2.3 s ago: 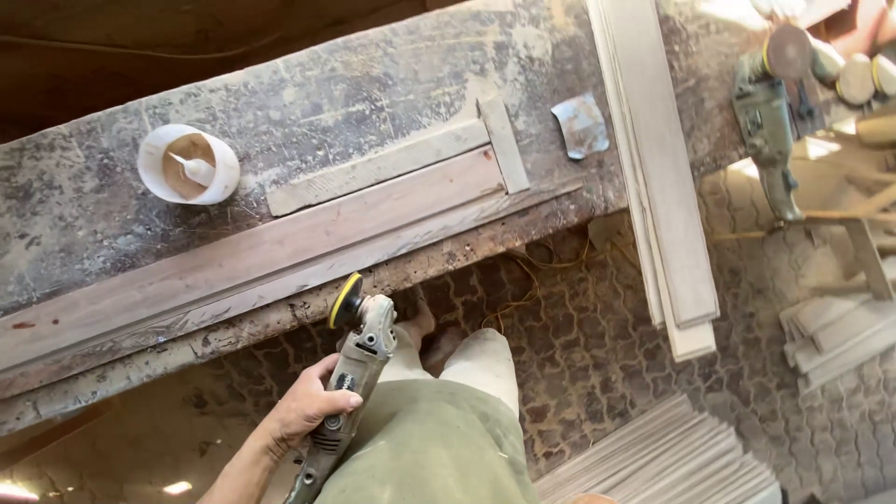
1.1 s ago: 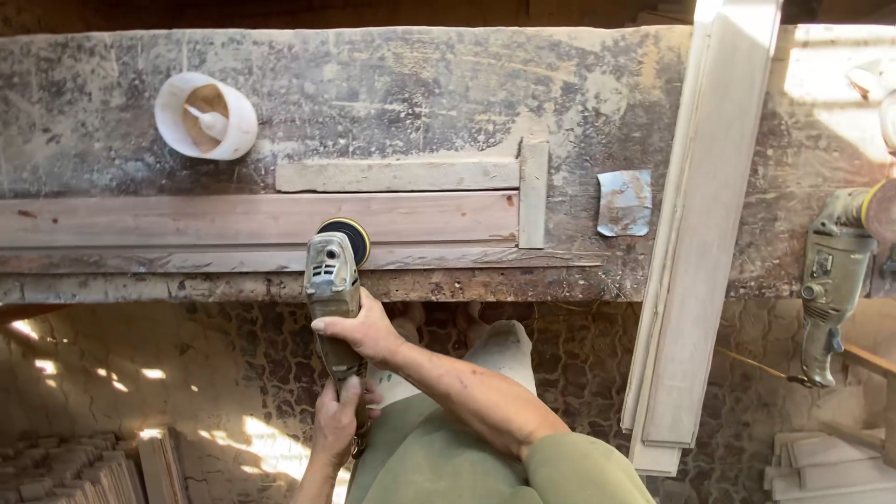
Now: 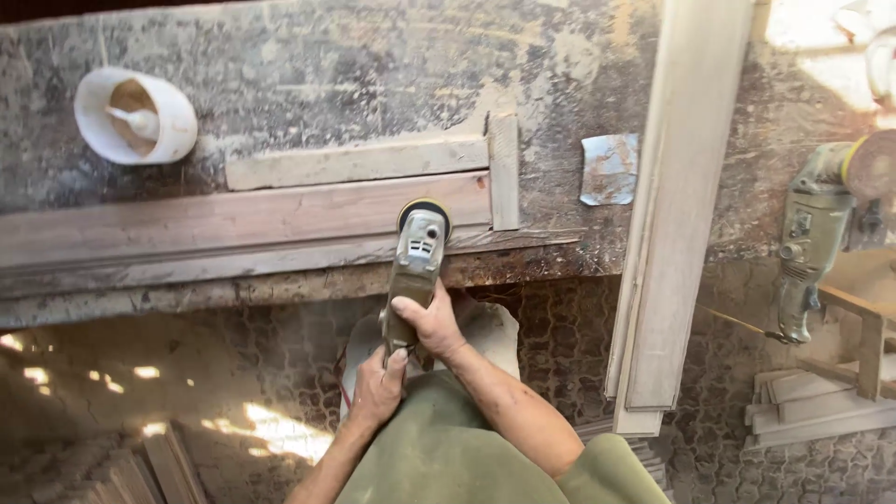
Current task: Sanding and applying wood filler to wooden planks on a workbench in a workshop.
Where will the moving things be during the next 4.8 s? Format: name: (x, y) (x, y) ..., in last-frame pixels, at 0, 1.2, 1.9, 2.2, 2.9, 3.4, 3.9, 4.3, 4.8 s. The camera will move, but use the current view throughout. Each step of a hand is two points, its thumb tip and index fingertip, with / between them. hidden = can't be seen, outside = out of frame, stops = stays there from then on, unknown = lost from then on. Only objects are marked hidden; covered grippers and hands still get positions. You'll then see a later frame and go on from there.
angle grinder with yellow-rimmed sanding disc and red cord: (412, 280) (407, 248) (193, 272) (151, 281) (264, 263) (325, 251) (317, 263) (97, 287) outside
left hand: (409, 348)/(408, 364) (394, 331)/(397, 343) (183, 348)/(207, 350) (157, 357)/(185, 369) (256, 337)/(260, 356) (315, 323)/(319, 334) (280, 331)/(293, 338) (77, 368)/(122, 378) outside
right hand: (385, 302)/(403, 278) (387, 281)/(387, 263) (167, 297)/(191, 273) (116, 309)/(149, 277) (219, 293)/(247, 266) (278, 271)/(300, 255) (305, 274)/(314, 262) (84, 310)/(109, 298) outside

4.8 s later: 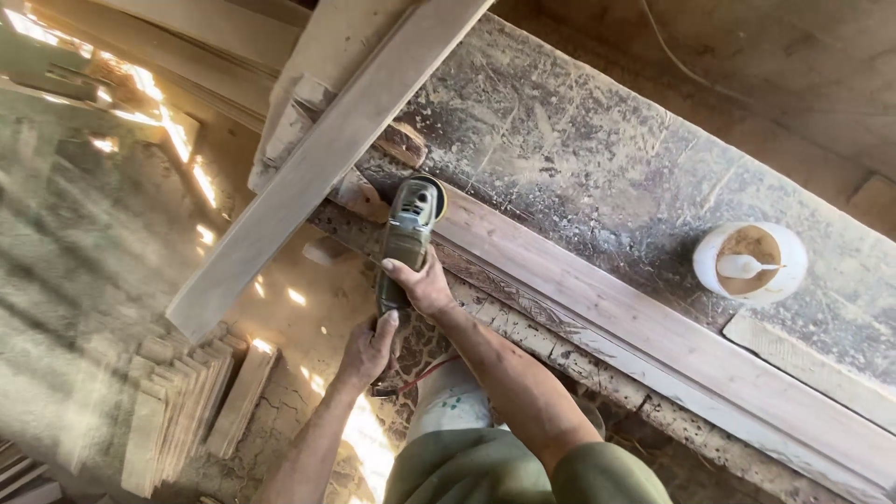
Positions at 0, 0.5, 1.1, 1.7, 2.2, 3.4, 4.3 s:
angle grinder with yellow-rimmed sanding disc and red cord: (406, 249) (396, 239) (682, 392) (807, 476) (565, 333) (680, 413) (611, 370)
left hand: (398, 313)/(398, 344) (389, 310)/(396, 351) (651, 447)/(611, 455) outside/(712, 502) (548, 399)/(518, 411) (649, 474)/(603, 468) (581, 443)/(547, 434)
right hand: (379, 265)/(396, 248) (372, 261)/(388, 247) (663, 401)/(667, 385) (780, 471)/(770, 449) (539, 349)/(547, 331) (660, 419)/(660, 403) (583, 386)/(585, 370)

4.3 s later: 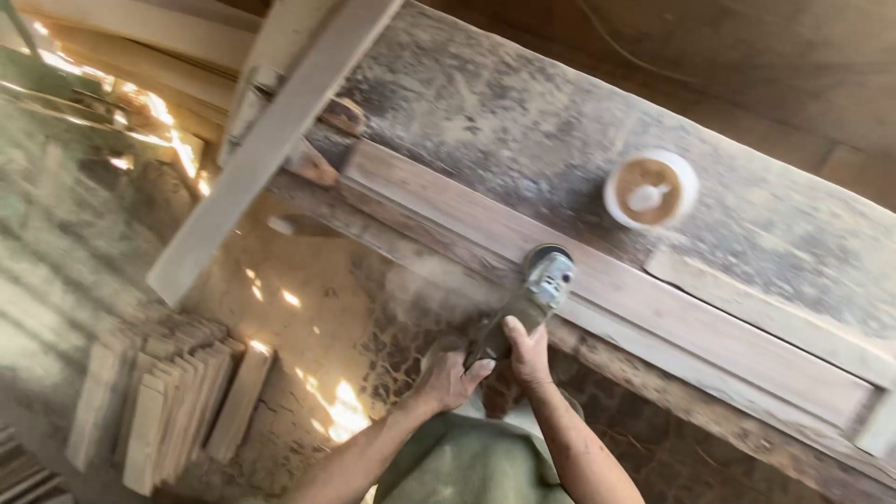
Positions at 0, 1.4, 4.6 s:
angle grinder with yellow-rimmed sanding disc and red cord: (529, 305) (765, 469) outside
pinkish wooden plank with knots: (602, 287) (602, 287) (625, 384)
left hand: (495, 366)/(474, 371) (640, 470)/(621, 468) (684, 417)/(641, 404)
right hand: (505, 322)/(512, 312) (701, 443)/(688, 423) outside/(804, 484)

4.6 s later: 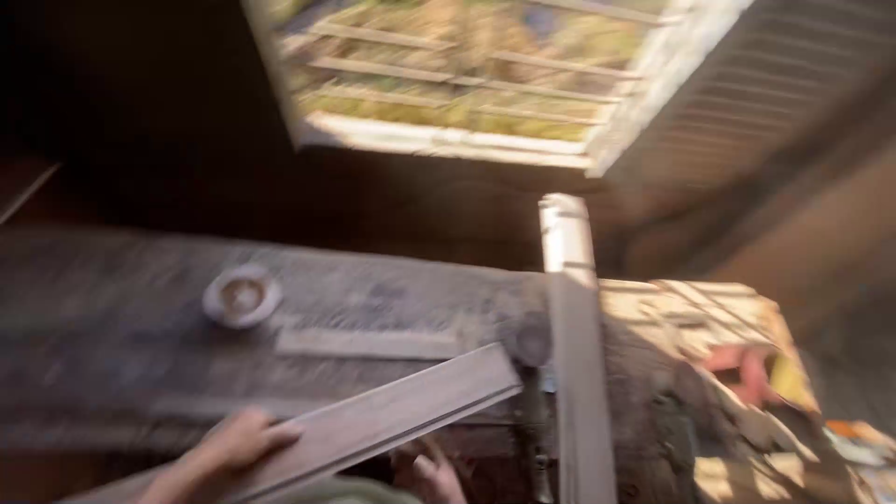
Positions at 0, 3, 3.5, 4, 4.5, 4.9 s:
pale grey-brown wooden plank: (580, 364) (580, 364) (572, 360) (574, 361) (406, 327) (200, 408)
right hand: (442, 474)/(435, 452) outside (552, 474)/(600, 457) (569, 488)/(615, 470) outside/(514, 461) (344, 442)/(341, 404)

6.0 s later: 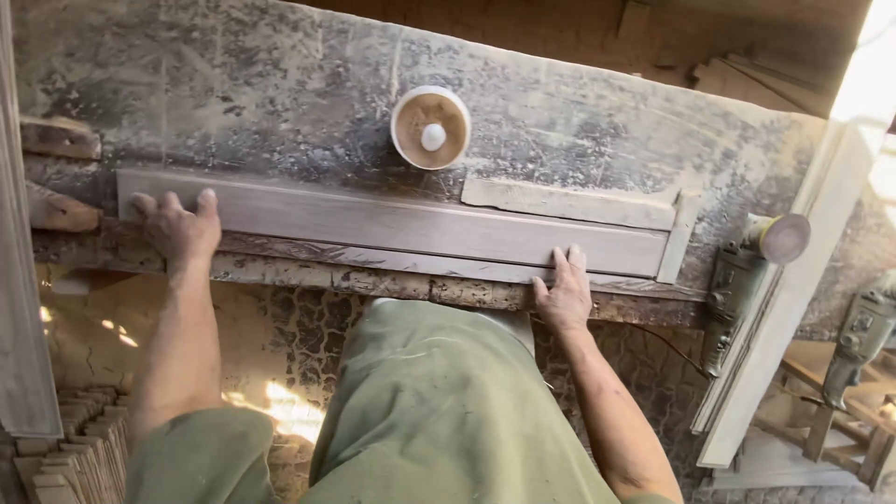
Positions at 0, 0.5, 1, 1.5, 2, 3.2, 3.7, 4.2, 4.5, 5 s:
angle grinder with yellow-rimmed sanding disc and red cord: (734, 287) (734, 287) (725, 270) (652, 304) (425, 299) (311, 274) (116, 263) (384, 271) (552, 291) (549, 288)
pale grey-brown wooden plank: (392, 224) (360, 229) (407, 225) stops
left hand: (210, 195)/(181, 203) (213, 199)/(185, 211) (547, 384)/(528, 373) (600, 393)/(581, 365) (407, 381)/(399, 369) (284, 333)/(299, 350) (131, 321)/(188, 354) (364, 335)/(369, 361) (521, 340)/(498, 346) (520, 334)/(495, 341)
right hand: (537, 280)/(560, 248) (580, 310)/(601, 291) (703, 279)/(752, 274) (661, 317)/(626, 283) (418, 304)/(419, 285) (304, 281)/(316, 271) (84, 279)/(122, 260) (372, 288)/(377, 269) (534, 292)/(534, 277) (538, 287)/(533, 280)

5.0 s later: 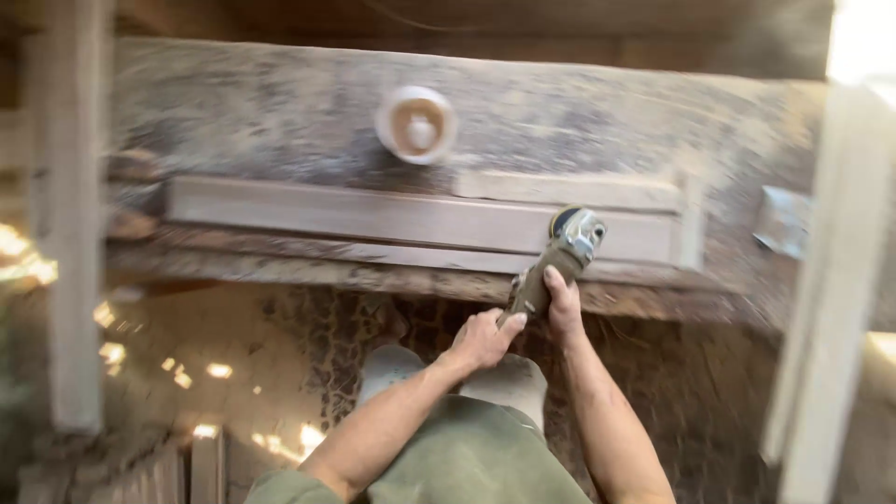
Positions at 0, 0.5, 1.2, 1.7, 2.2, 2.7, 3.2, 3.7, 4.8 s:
angle grinder with yellow-rimmed sanding disc and red cord: (553, 269) (204, 255) (465, 270) (602, 286) (262, 267) (250, 283) (565, 294) (446, 298) (558, 384)
left hand: (524, 318)/(505, 335) (216, 308)/(252, 340) (433, 330)/(427, 346) (566, 330)/(541, 339) (263, 326)/(287, 364) (245, 341)/(272, 380) (533, 343)/(517, 357) (425, 351)/(423, 372) (456, 293)/(441, 280)
right hand: (541, 268)/(537, 265) (182, 274)/(195, 262) (450, 277)/(453, 270) (592, 281)/(584, 277) (244, 284)/(255, 271) (222, 301)/(246, 288) (549, 300)/(547, 289) (426, 300)/(429, 287) (525, 380)/(550, 368)

